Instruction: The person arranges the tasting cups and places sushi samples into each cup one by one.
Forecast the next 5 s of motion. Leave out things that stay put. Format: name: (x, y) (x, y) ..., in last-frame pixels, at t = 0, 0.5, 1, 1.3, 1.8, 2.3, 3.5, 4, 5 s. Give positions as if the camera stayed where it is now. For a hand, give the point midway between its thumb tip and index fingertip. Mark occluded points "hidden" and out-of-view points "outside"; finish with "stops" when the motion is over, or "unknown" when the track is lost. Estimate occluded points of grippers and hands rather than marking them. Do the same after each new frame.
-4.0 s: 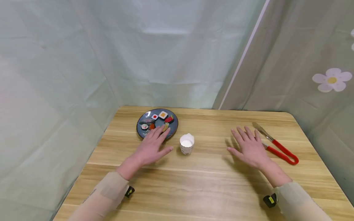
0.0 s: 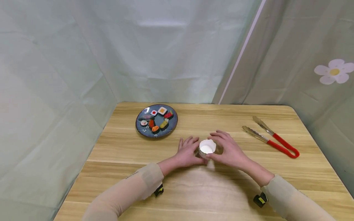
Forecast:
green paper cup: (207, 147) (208, 146) (209, 144) (216, 133) (231, 113) (229, 115) stops
right hand: (202, 147) (202, 149) (204, 145) (211, 133) (227, 113) (224, 114) (225, 114) (226, 110) (211, 124)

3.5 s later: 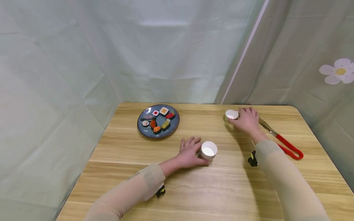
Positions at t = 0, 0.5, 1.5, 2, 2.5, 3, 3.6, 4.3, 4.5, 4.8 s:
right hand: (228, 115) (228, 110) (213, 124) (204, 137) (201, 148) stops

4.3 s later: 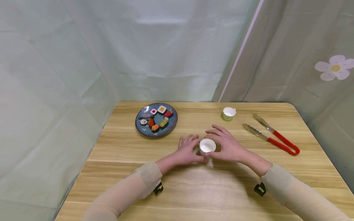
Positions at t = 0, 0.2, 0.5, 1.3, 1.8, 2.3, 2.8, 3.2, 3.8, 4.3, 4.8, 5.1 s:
white patterned paper cup: (207, 146) (207, 146) (207, 146) (208, 146) (208, 145) (210, 137) (220, 128) (228, 121) (234, 120) (233, 121) stops
right hand: (199, 147) (198, 147) (198, 147) (200, 147) (200, 146) (203, 138) (213, 128) (222, 121) (228, 119) (227, 120) (227, 122) (226, 123)

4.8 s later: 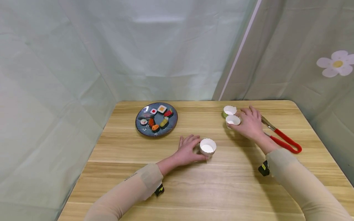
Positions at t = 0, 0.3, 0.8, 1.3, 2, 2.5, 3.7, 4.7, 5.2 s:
right hand: (227, 121) (227, 122) (226, 123) (227, 122) (231, 119) (225, 118) (202, 147) stops

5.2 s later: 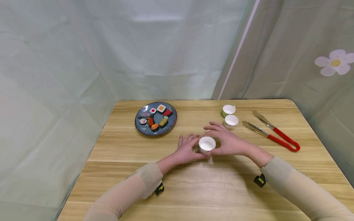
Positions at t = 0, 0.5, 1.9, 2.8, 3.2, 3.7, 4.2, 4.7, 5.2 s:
white paper cup: (207, 144) (207, 144) (219, 133) (232, 131) stops
right hand: (200, 146) (200, 146) (212, 134) (226, 132) (228, 134) (227, 134) (228, 134) (231, 134) (225, 133)

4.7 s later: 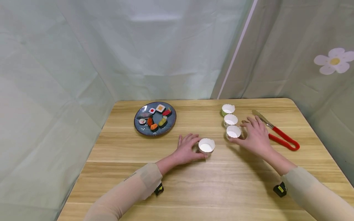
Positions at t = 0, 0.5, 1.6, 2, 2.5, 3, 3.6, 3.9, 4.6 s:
right hand: (231, 133) (224, 133) (203, 145) (200, 146) (199, 146) (199, 146) (200, 142) (207, 139) (208, 139)

